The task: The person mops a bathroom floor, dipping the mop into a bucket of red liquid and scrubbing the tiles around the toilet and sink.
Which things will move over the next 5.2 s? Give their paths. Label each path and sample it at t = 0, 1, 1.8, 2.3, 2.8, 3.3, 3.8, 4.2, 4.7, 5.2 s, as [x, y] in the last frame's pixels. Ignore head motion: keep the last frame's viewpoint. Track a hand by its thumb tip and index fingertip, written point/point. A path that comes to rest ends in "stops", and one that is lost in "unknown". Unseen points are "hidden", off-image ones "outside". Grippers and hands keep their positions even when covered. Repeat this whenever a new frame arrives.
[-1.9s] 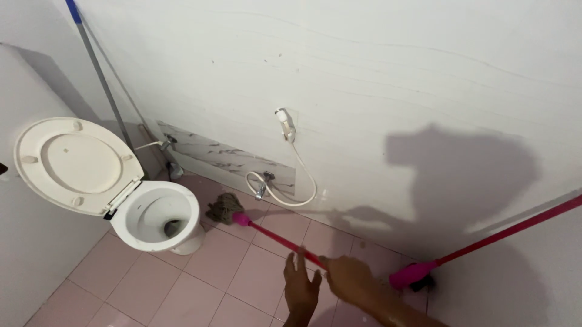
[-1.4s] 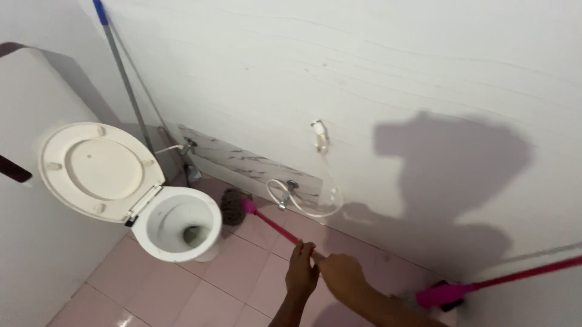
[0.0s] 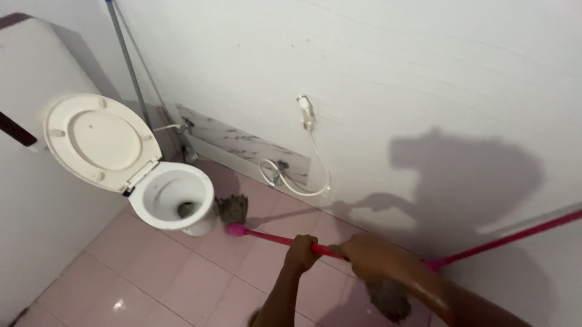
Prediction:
grey string mop with red handle and pink socket: [255, 233] [116, 316] [38, 309] outside outside outside [82, 324] [55, 315] [67, 308] [109, 303]
left hand: [323, 252]/[315, 251] outside/[177, 320] outside [173, 326]/[144, 307] [245, 295]/[240, 291] [215, 297]/[214, 295] [167, 284]/[166, 279] [134, 291]/[133, 287] [131, 291]/[133, 295] [178, 275]/[170, 276]
right hand: [362, 261]/[329, 249] outside [133, 314]/[122, 299] outside/[171, 319] [268, 325]/[244, 312] [211, 319]/[209, 313] [135, 302]/[135, 299] [118, 314]/[118, 310] outside/[91, 320] [156, 289]/[162, 281]

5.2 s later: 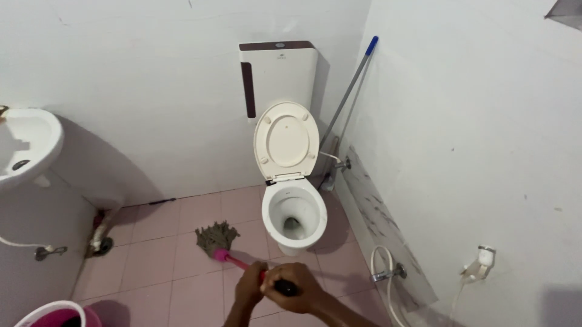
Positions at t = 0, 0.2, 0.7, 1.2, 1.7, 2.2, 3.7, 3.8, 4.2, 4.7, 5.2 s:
grey string mop with red handle and pink socket: [230, 259] [235, 277] [240, 303] [217, 258] [239, 236] [273, 250] outside outside outside outside outside
left hand: [270, 275]/[264, 269] [281, 284]/[278, 276] [302, 326]/[295, 311] [264, 271]/[258, 266] [262, 247]/[254, 240] [281, 239]/[277, 241] [307, 267]/[304, 274] [296, 293]/[293, 297] [235, 320]/[235, 320] outside [211, 318]/[204, 323]
right hand: [264, 294]/[271, 292] [277, 299]/[289, 296] outside [255, 284]/[258, 288] [254, 263]/[258, 253] [261, 262]/[291, 258] [306, 252]/[318, 262] [297, 279]/[305, 288] outside outside [219, 325]/[218, 316]

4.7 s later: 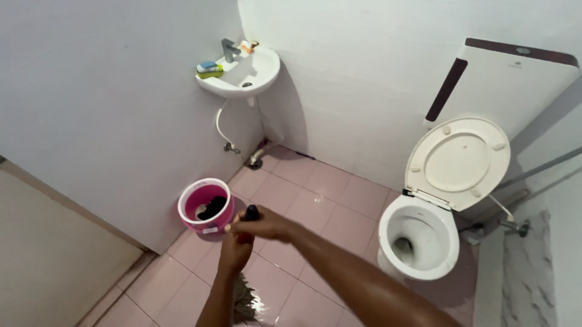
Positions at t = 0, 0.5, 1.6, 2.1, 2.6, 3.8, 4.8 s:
grey string mop with red handle and pink socket: [241, 291] [228, 296] [163, 264] [146, 256] [153, 281] [141, 285] [96, 252]
left hand: [250, 232]/[250, 229] [278, 246]/[272, 246] [214, 280]/[202, 265] [196, 267]/[193, 255] [219, 284]/[226, 285] [206, 260]/[205, 258] [166, 237]/[164, 235]
right hand: [227, 231]/[236, 235] [281, 251]/[284, 245] [198, 284]/[200, 274] [200, 274]/[200, 265] [211, 282]/[209, 275] [202, 263]/[201, 261] [172, 235]/[170, 235]

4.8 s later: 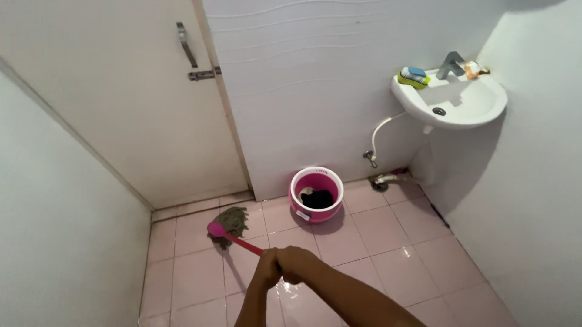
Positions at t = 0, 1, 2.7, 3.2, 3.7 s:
grey string mop with red handle and pink socket: [230, 237] [238, 270] [211, 274] [247, 291] [210, 314]
right hand: [291, 276]/[289, 271] [298, 263]/[296, 262] [271, 268]/[265, 266] [298, 287]/[293, 278] [268, 280]/[263, 271]

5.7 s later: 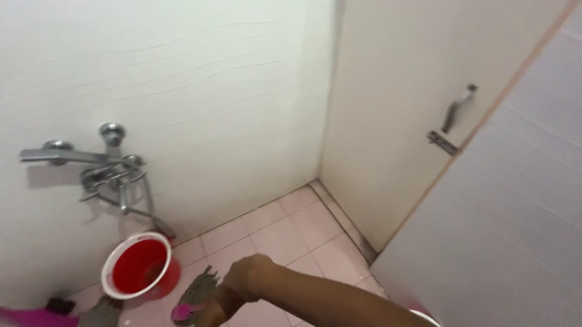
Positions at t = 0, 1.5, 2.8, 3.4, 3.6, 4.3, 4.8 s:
grey string mop with red handle and pink socket: [192, 310] outside outside outside outside outside outside
left hand: outside [181, 298]/[178, 295] outside outside outside [224, 271]/[222, 274] [188, 308]/[180, 307]
right hand: [253, 296]/[242, 290] [181, 289]/[172, 292] outside outside outside [239, 269]/[238, 269] [195, 311]/[191, 308]

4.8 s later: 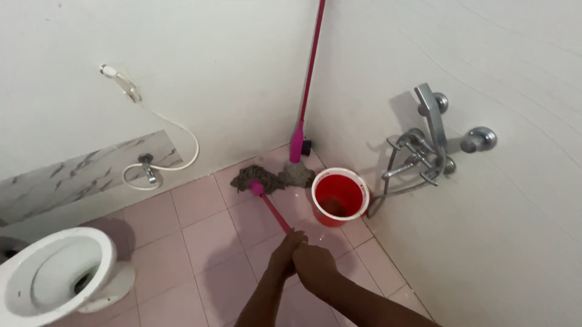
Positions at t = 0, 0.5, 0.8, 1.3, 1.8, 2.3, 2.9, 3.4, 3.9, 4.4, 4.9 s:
grey string mop with red handle and pink socket: [266, 199] [248, 178] [251, 188] [270, 225] [281, 258] [239, 220] [211, 186] [225, 208] [247, 251] [215, 233] [178, 201]
left hand: [307, 251]/[307, 244] [290, 228]/[292, 222] [301, 232]/[301, 230] [325, 262]/[322, 260] [325, 289]/[323, 285] [289, 245]/[288, 243] [252, 217]/[251, 214] [272, 228]/[270, 226] [301, 263]/[300, 258] [274, 248]/[273, 246] [232, 222]/[231, 221]
right hand: [305, 267]/[307, 262] [288, 240]/[288, 234] [308, 245]/[303, 238] [337, 284]/[335, 276] [337, 316]/[337, 315] [287, 259]/[289, 257] [245, 221]/[245, 218] [271, 237]/[269, 234] [306, 272]/[301, 271] [277, 260]/[275, 259] [230, 229]/[229, 227]

